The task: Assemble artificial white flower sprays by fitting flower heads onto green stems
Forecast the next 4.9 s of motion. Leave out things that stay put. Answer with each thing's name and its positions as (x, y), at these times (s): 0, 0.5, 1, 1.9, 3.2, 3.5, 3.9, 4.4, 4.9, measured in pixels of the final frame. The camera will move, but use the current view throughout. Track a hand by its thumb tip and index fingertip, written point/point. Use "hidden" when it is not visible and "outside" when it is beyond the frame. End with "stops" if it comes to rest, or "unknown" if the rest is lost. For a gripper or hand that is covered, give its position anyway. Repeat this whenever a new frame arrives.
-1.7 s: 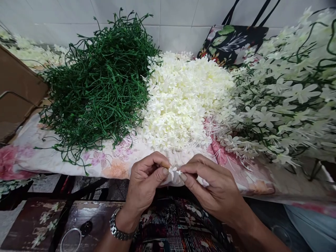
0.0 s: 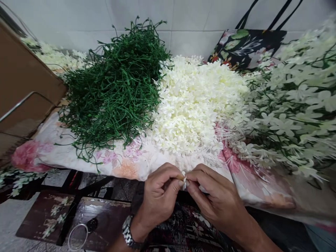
white flower head: (184, 181) (190, 181) (189, 175) (188, 173) (188, 173) (189, 173) (189, 172) (196, 175) (203, 180)
green plastic stem: hidden hidden hidden (150, 152) (143, 152) (146, 160) (151, 164) (156, 165) (172, 161)
left hand: (181, 177)/(187, 185) (154, 173)/(162, 167) (89, 153)/(85, 145) (152, 153)/(152, 141) (148, 156)/(155, 163) (147, 162)/(154, 166) (147, 165)/(150, 165) (155, 164)/(150, 163) (174, 161)/(167, 162)
right hand: (191, 179)/(187, 189) (194, 180)/(192, 183) (193, 173)/(191, 175) (193, 175)/(189, 175) (194, 172)/(190, 176) (194, 172)/(190, 176) (195, 172)/(190, 175) (201, 173)/(197, 178) (204, 180)/(198, 183)

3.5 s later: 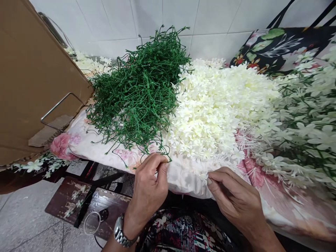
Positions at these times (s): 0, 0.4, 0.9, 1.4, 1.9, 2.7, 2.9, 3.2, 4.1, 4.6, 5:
white flower head: (205, 178) (204, 178) (214, 182) (222, 188) (221, 184) (219, 192) (219, 193) (215, 192) (208, 183) (205, 182) (212, 186)
green plastic stem: (161, 160) (166, 165) (172, 165) (189, 164) (196, 160) (198, 180) (201, 183) (205, 188) (205, 183) stops
left hand: (162, 162)/(169, 167) (162, 165)/(165, 165) (171, 164)/(166, 163) (191, 164)/(184, 164) (189, 171)/(199, 160) (197, 178)/(208, 182) (198, 182)/(212, 186) (197, 184)/(210, 188) (197, 180)/(203, 192) (194, 181)/(199, 196) (196, 179)/(202, 194)
right hand: (211, 178)/(206, 181) (211, 179)/(206, 180) (219, 180)/(214, 185) (223, 187)/(216, 190) (223, 183)/(221, 188) (227, 192)/(223, 196) (226, 191)/(223, 198) (224, 191)/(219, 201) (216, 183)/(210, 192) (213, 182)/(205, 188) (225, 189)/(219, 185)

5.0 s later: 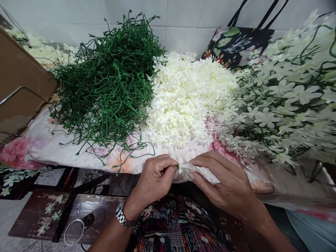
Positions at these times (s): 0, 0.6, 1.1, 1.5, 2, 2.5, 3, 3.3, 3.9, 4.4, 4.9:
white flower head: (184, 169) (180, 168) (167, 153) (151, 154) (149, 180) (155, 179) (157, 167) (178, 167) (163, 166) (155, 155) (161, 164)
green plastic stem: (177, 167) (176, 170) (168, 174) (162, 176) (172, 173) (169, 171) (161, 154) (179, 157) (170, 155) (163, 150) (169, 156)
white flower head: hidden hidden hidden hidden hidden hidden (188, 144) (188, 158) (177, 159) (175, 154) (179, 160)
left hand: (171, 166)/(177, 178) (173, 167)/(177, 179) (167, 155)/(164, 158) (159, 157)/(149, 160) (168, 171)/(169, 171) (172, 170)/(177, 176) (171, 158)/(171, 154) (184, 159)/(187, 159) (174, 159)/(173, 163) (178, 155)/(168, 161) (178, 159)/(174, 165)
right hand: (193, 169)/(189, 167) (186, 167)/(182, 173) (180, 180)/(175, 173) (177, 187)/(170, 179) (192, 175)/(184, 179) (197, 155)/(191, 153) (193, 142)/(190, 149) (197, 156)/(192, 163) (207, 154)/(197, 160) (198, 157)/(196, 160) (189, 159)/(183, 163)

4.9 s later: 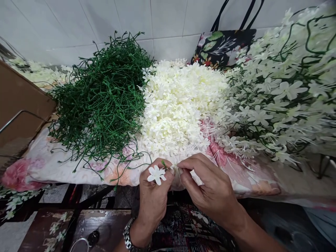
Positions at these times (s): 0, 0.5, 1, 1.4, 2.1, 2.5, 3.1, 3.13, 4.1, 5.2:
white flower head: (156, 175) (166, 186) (183, 207) (153, 188) (152, 186) (158, 193) (171, 200) (172, 200) (174, 190) (176, 186)
green plastic stem: (164, 166) (172, 175) (176, 196) (168, 172) (168, 176) (168, 177) (162, 196) (163, 196) (168, 189) (169, 188)
white flower head: (175, 169) (176, 172) (178, 174) (178, 176) (176, 177) (186, 180) (182, 183) (182, 183) (180, 174) (176, 171)
left hand: (174, 168)/(171, 175) (171, 174)/(176, 179) (172, 183)/(181, 178) (171, 175)/(173, 176) (172, 175)/(173, 177) (168, 176)/(174, 177) (171, 185)/(183, 184) (172, 185)/(183, 184) (169, 184)/(177, 187) (169, 178)/(177, 180)
right hand: (184, 168)/(179, 173) (184, 169)/(178, 177) (185, 172)/(180, 177) (185, 174)/(181, 178) (182, 177)/(177, 180) (192, 177)/(189, 183) (189, 180)/(188, 190) (189, 180)/(188, 190) (185, 174)/(183, 180) (180, 172)/(178, 176)

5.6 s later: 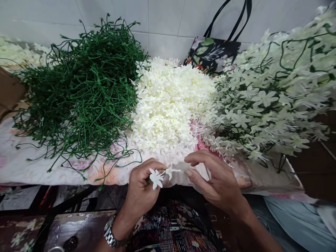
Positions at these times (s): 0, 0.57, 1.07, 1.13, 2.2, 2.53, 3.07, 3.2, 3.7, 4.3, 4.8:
white flower head: (156, 178) (163, 183) (169, 182) (169, 181) hidden hidden hidden hidden hidden hidden hidden
green plastic stem: (162, 173) (168, 180) (162, 182) (163, 182) hidden hidden hidden hidden hidden hidden hidden
white flower head: (170, 172) (178, 180) (178, 177) (178, 176) hidden hidden hidden hidden hidden hidden hidden
green plastic stem: (131, 153) (131, 153) (131, 153) (131, 153) (131, 153) (131, 153) (131, 153) (131, 153) (129, 155) (156, 148) (161, 160)
left hand: (164, 172)/(169, 178) (178, 177)/(178, 189) (174, 177)/(177, 184) (173, 176)/(176, 184) (162, 172)/(153, 143) (126, 160)/(131, 152) (117, 165)/(129, 160) (115, 166)/(129, 160) (110, 163)/(122, 154) (115, 162)/(124, 157) (150, 158)/(157, 160)
right hand: (188, 168)/(186, 164) (186, 178)/(178, 180) (185, 175)/(179, 179) (185, 174)/(179, 179) unknown

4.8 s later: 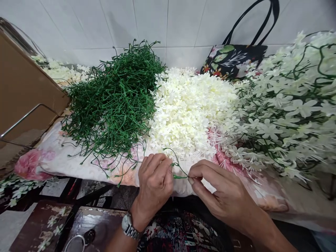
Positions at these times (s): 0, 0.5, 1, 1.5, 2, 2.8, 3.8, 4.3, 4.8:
green plastic stem: (177, 167) (176, 165) (192, 170) (209, 192) (182, 172) (174, 148) (175, 152) (179, 161) (179, 170)
white flower head: hidden hidden hidden hidden hidden hidden (195, 155) (190, 158) (193, 170)
left hand: (166, 164)/(174, 166) (167, 167)/(176, 170) (146, 159)/(151, 157) (206, 199)/(210, 183) (189, 173)/(191, 176) (178, 151)/(179, 151) (180, 152)/(181, 154) (181, 161)/(187, 164) (184, 172)/(188, 169)
right hand: (195, 176)/(191, 184) (194, 174)/(190, 182) (204, 177)/(202, 184) (204, 197)/(204, 205) (235, 166)/(224, 164) (220, 166)/(217, 168) (204, 156)/(200, 157) (199, 159)/(192, 160) (199, 170)/(197, 172)

